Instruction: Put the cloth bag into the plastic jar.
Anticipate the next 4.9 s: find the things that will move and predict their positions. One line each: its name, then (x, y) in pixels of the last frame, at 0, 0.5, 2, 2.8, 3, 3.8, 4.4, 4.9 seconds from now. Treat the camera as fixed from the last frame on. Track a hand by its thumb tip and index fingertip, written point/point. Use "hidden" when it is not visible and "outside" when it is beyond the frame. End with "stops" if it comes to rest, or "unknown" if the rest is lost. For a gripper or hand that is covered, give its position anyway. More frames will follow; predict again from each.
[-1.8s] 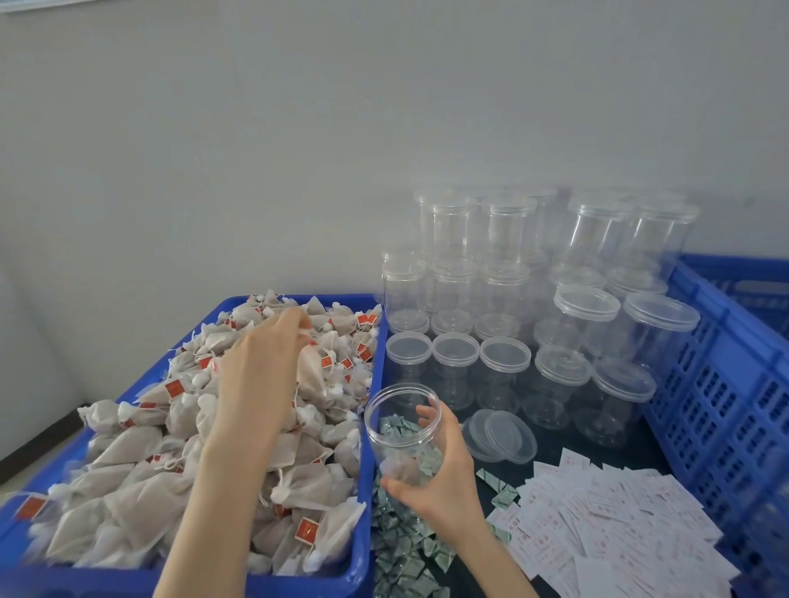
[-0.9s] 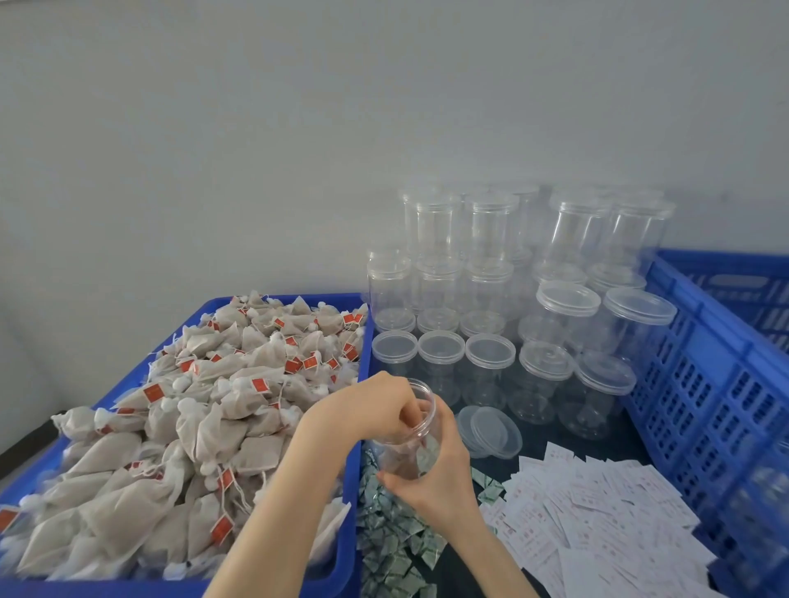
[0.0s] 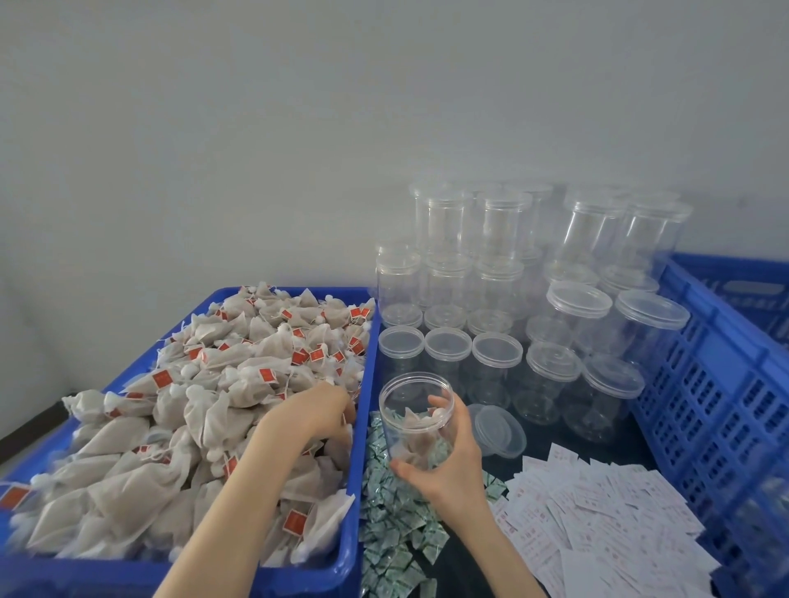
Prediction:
clear plastic jar: (417, 422) (414, 419) (419, 421) (412, 424) (408, 425) (429, 408) (410, 414) (411, 410)
white cloth bag with red tag: (338, 444) (347, 382) (418, 427) (411, 432) (407, 433) hidden hidden hidden
white cloth bag with red tag: (250, 386) hidden hidden (318, 358) (326, 333) (433, 391) (416, 428) (415, 429)
white cloth bag with red tag: hidden hidden hidden hidden hidden (250, 389) (250, 389) (295, 360)
left hand: (344, 439)/(353, 418) (349, 353)/(355, 357) (266, 368)/(276, 365) (309, 334)/(322, 333) (317, 309)/(327, 305) (433, 371)/(441, 374) (420, 386)/(434, 391) (244, 373)/(253, 373)
right hand: (385, 469)/(429, 392) (384, 465)/(431, 386) (390, 463)/(436, 389) (384, 470)/(430, 392) (380, 471)/(424, 393) (394, 445)/(442, 372) (380, 451)/(424, 373) (380, 453)/(428, 377)

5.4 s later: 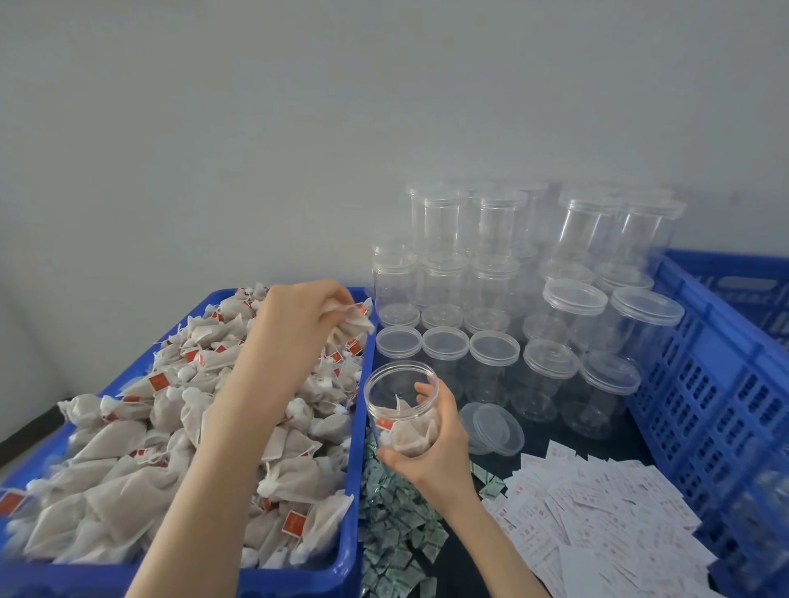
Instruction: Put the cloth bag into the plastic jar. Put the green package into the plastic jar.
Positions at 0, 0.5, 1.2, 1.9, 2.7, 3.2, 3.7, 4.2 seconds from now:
clear plastic jar: (403, 409) (421, 409) (419, 417) (497, 450) (507, 454) (557, 454) (586, 443) (585, 437)
white cloth bag with red tag: (349, 323) (425, 405) (425, 426) (505, 461) (517, 467) (574, 465) (606, 454) (602, 445)
small green packet: hidden hidden hidden hidden (506, 441) (544, 443) (574, 432) (575, 425)
left hand: (346, 300)/(346, 298) (423, 384)/(433, 381) (408, 356)/(412, 357) (407, 477)/(410, 459) (495, 422)/(508, 425) (524, 388)/(533, 393) (556, 480)/(551, 463) (531, 467)/(535, 475)
right hand: (373, 454)/(420, 377) (387, 449)/(431, 370) (386, 456)/(428, 385) (456, 476)/(505, 414) (464, 490)/(514, 421) (509, 495)/(569, 425) (537, 481)/(604, 414) (539, 473)/(602, 408)

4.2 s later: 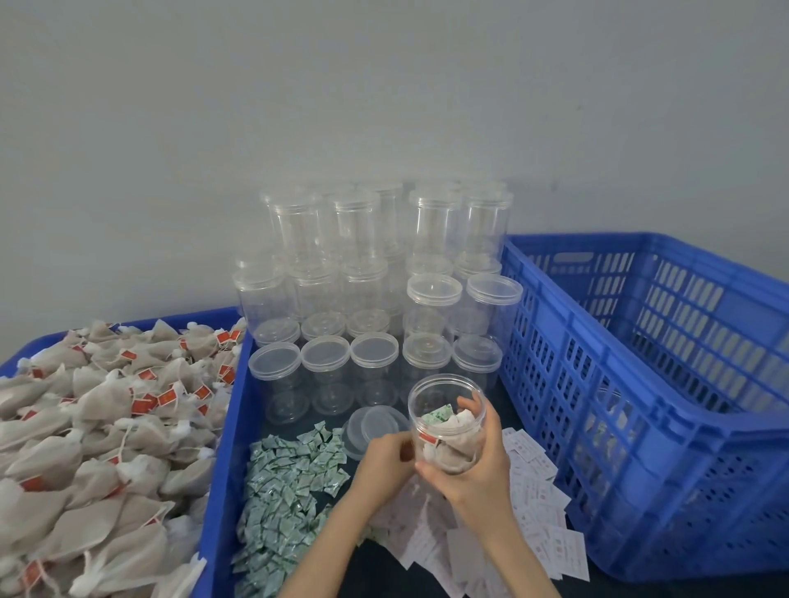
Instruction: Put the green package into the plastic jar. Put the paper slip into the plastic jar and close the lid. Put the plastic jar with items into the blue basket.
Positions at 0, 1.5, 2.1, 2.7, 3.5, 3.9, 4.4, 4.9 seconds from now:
clear plastic jar: (448, 424) (431, 425) (421, 406) (433, 371) (680, 284) (719, 393) hidden hidden
white cloth bag with red tag: (455, 432) hidden hidden hidden (674, 293) hidden hidden hidden
white printed paper slip: (413, 483) (425, 410) (416, 398) (431, 349) (683, 268) hidden hidden hidden
left hand: (414, 462)/(416, 470) (417, 393)/(412, 388) (424, 433)/(403, 346) (463, 384)/(418, 311) (493, 362)/(515, 357) (502, 370)/(526, 369) (482, 370)/(503, 368) (466, 358)/(483, 352)
right hand: (410, 471)/(459, 394) (391, 468)/(439, 390) (383, 451)/(427, 374) (402, 361)/(433, 295) (656, 249)/(705, 229) (675, 377)/(719, 372) unknown

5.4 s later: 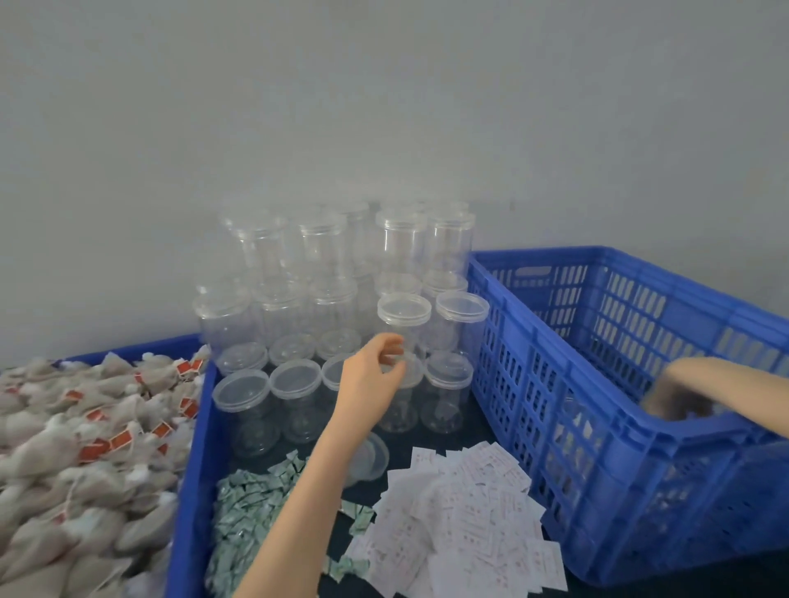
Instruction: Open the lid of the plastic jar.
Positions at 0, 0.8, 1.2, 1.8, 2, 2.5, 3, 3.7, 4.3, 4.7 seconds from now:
clear plastic jar: (403, 333) (403, 333) (402, 337) (378, 384) (372, 422) (347, 503) (347, 501) (347, 518) (347, 508) (350, 518)
translucent round jar lid: (404, 308) (404, 308) (402, 309) (377, 340) (368, 378) (347, 448) (342, 456) (342, 471) (342, 463) (347, 472)
left hand: (401, 360)/(404, 339) (422, 337)/(359, 305) (421, 334)/(379, 310) (395, 374)/(359, 337) (385, 413)/(350, 375) (373, 462)/(350, 404) (378, 465)/(334, 421) (373, 474)/(334, 417) (356, 491)/(305, 403) (378, 505)/(347, 414)
right hand: (647, 450)/(653, 441) (415, 409)/(424, 423) (403, 422)/(400, 427) (384, 416)/(400, 359) (353, 452)/(376, 376) (335, 523)/(336, 447) (318, 508)/(336, 465) (311, 550)/(333, 476) (319, 533)/(351, 457) (311, 536)/(343, 460)

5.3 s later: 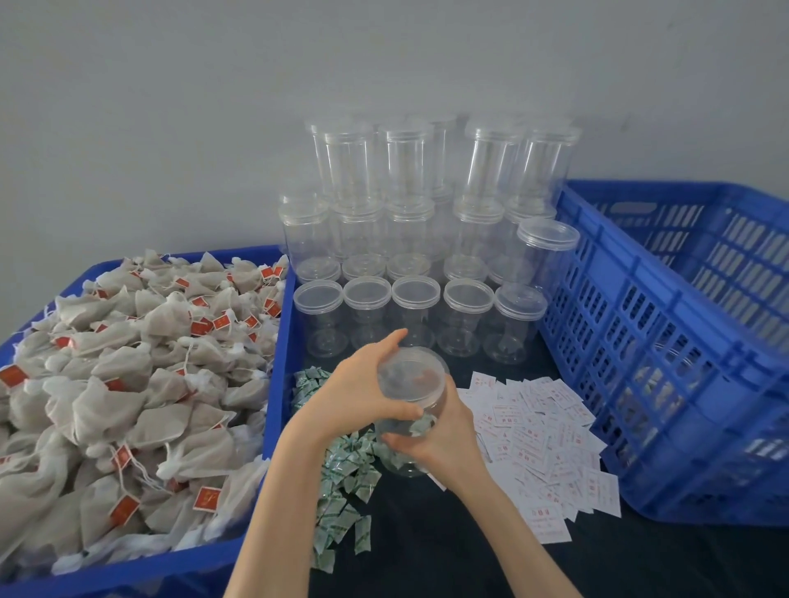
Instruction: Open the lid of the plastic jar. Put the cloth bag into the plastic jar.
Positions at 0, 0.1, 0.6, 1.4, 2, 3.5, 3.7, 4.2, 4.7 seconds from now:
clear plastic jar: (409, 420) (412, 412) (419, 408) (419, 410) (419, 399) (483, 380) (487, 379) (469, 385) (441, 398)
translucent round jar lid: (412, 375) (415, 370) (421, 367) (420, 371) (421, 360) (406, 329) (427, 352) (419, 359) (413, 369)
left hand: (426, 409)/(409, 323) (439, 388)/(402, 321) (432, 392)/(396, 310) (430, 404)/(415, 313) (435, 386)/(409, 309) (430, 333)/(385, 304) (444, 360)/(418, 324) (433, 368)/(426, 342) (394, 348)/(398, 322)
right hand: (376, 446)/(400, 376) (379, 439)/(399, 377) (389, 424)/(422, 365) (391, 430)/(420, 364) (384, 417)/(422, 354) (445, 386)/(501, 347) (452, 389)/(503, 348) (435, 401)/(483, 351) (407, 416)/(450, 363)

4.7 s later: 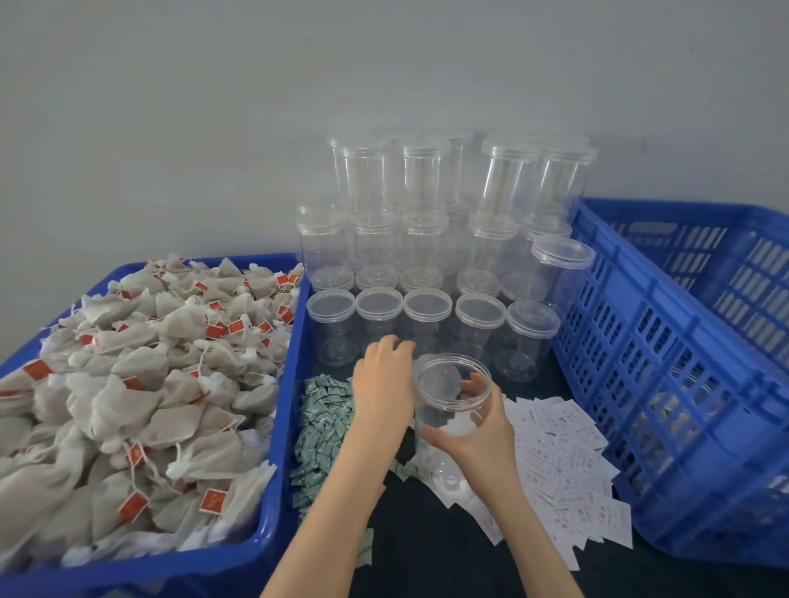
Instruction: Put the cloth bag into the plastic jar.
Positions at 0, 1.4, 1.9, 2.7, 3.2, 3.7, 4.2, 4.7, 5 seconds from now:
clear plastic jar: (449, 413) (322, 437) (323, 432) (320, 420) stops
white cloth bag with red tag: hidden (252, 375) (325, 402) (323, 448) (324, 447) hidden hidden hidden hidden
white cloth bag with red tag: hidden hidden hidden (213, 424) (269, 347) (331, 406) (329, 448) stops
left hand: (404, 360)/(409, 334) (247, 358)/(260, 340) (324, 384)/(335, 379) (201, 400)/(210, 397) (259, 332)/(271, 311) (331, 393)/(338, 397) (208, 406)/(223, 376) (194, 391)/(206, 378) (225, 392)/(233, 377)
right hand: (414, 429)/(459, 378) (289, 497)/(327, 404) (286, 481)/(326, 388) (288, 475)/(325, 389) (287, 474)/(329, 385) (294, 468)/(327, 389) (291, 476)/(328, 393) stops

